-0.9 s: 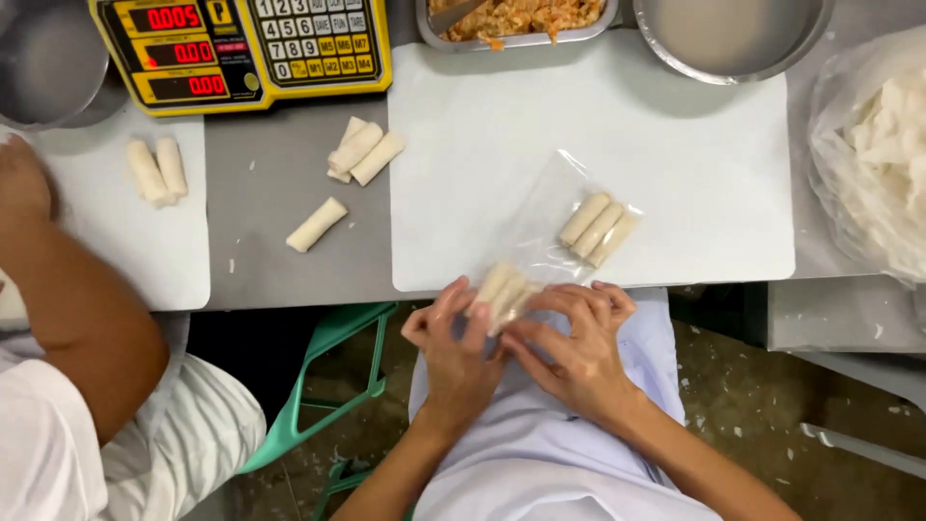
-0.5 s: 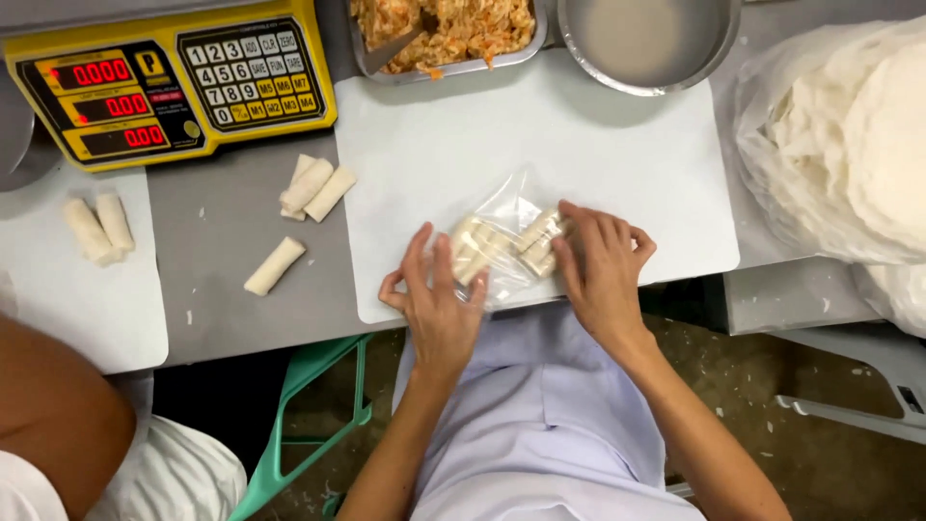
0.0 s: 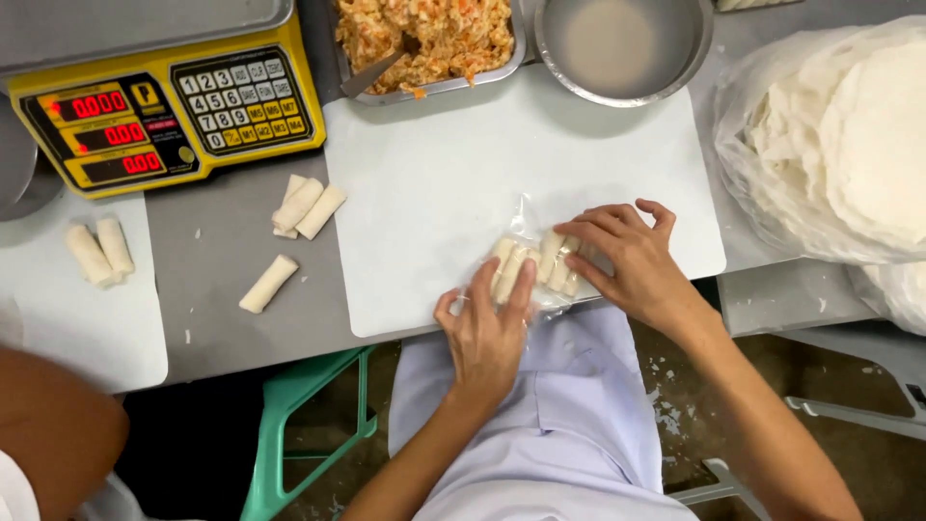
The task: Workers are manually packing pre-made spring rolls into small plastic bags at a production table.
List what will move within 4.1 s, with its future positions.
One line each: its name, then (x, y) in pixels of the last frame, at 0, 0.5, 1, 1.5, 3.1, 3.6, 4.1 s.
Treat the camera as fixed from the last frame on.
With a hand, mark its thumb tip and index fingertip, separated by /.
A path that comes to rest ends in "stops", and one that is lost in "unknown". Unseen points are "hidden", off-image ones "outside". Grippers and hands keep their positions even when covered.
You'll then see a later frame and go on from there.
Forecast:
clear plastic bag of spring rolls: (532, 269) (541, 267) (520, 263) (511, 248) (534, 266) (325, 259) (228, 256)
left hand: (516, 291)/(525, 262) (461, 309)/(461, 291) (464, 345)/(469, 333) (450, 364)/(452, 352) (474, 347)/(486, 304) unknown
right hand: (563, 259)/(559, 232) (488, 358)/(508, 302) (508, 274)/(515, 240) (472, 335)/(453, 316) (535, 349)/(498, 339) (821, 183)/(896, 131) (905, 51)/(911, 68)

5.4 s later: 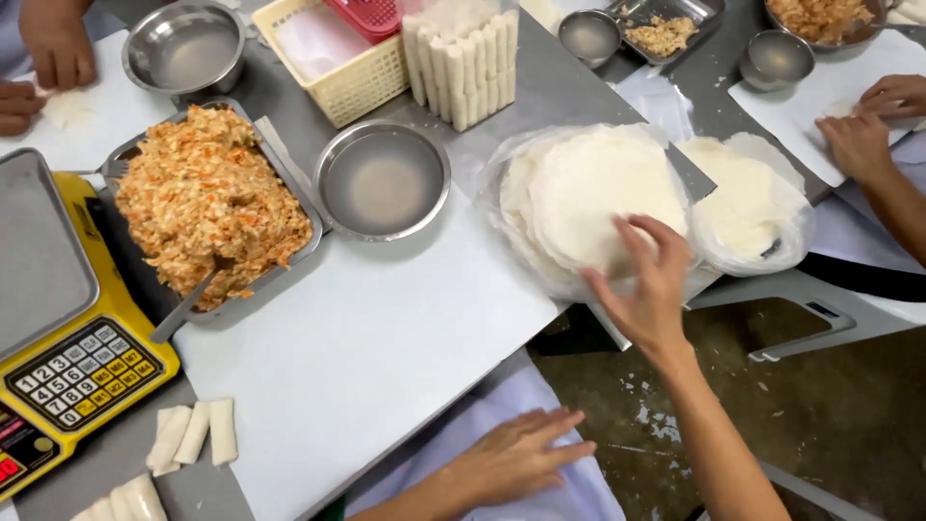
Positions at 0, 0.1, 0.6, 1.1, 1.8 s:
thin white spring roll wrapper: (608, 195) (608, 195) (610, 191) (668, 183) (438, 315)
left hand: (558, 463)/(586, 438) (523, 440)/(547, 423) (424, 488)/(441, 470) (344, 464)/(361, 441) (357, 357)/(315, 271)
right hand: (587, 265)/(619, 220) (564, 250)/(576, 219) (580, 235)/(585, 223) (675, 184)/(677, 181) (500, 270)/(481, 268)

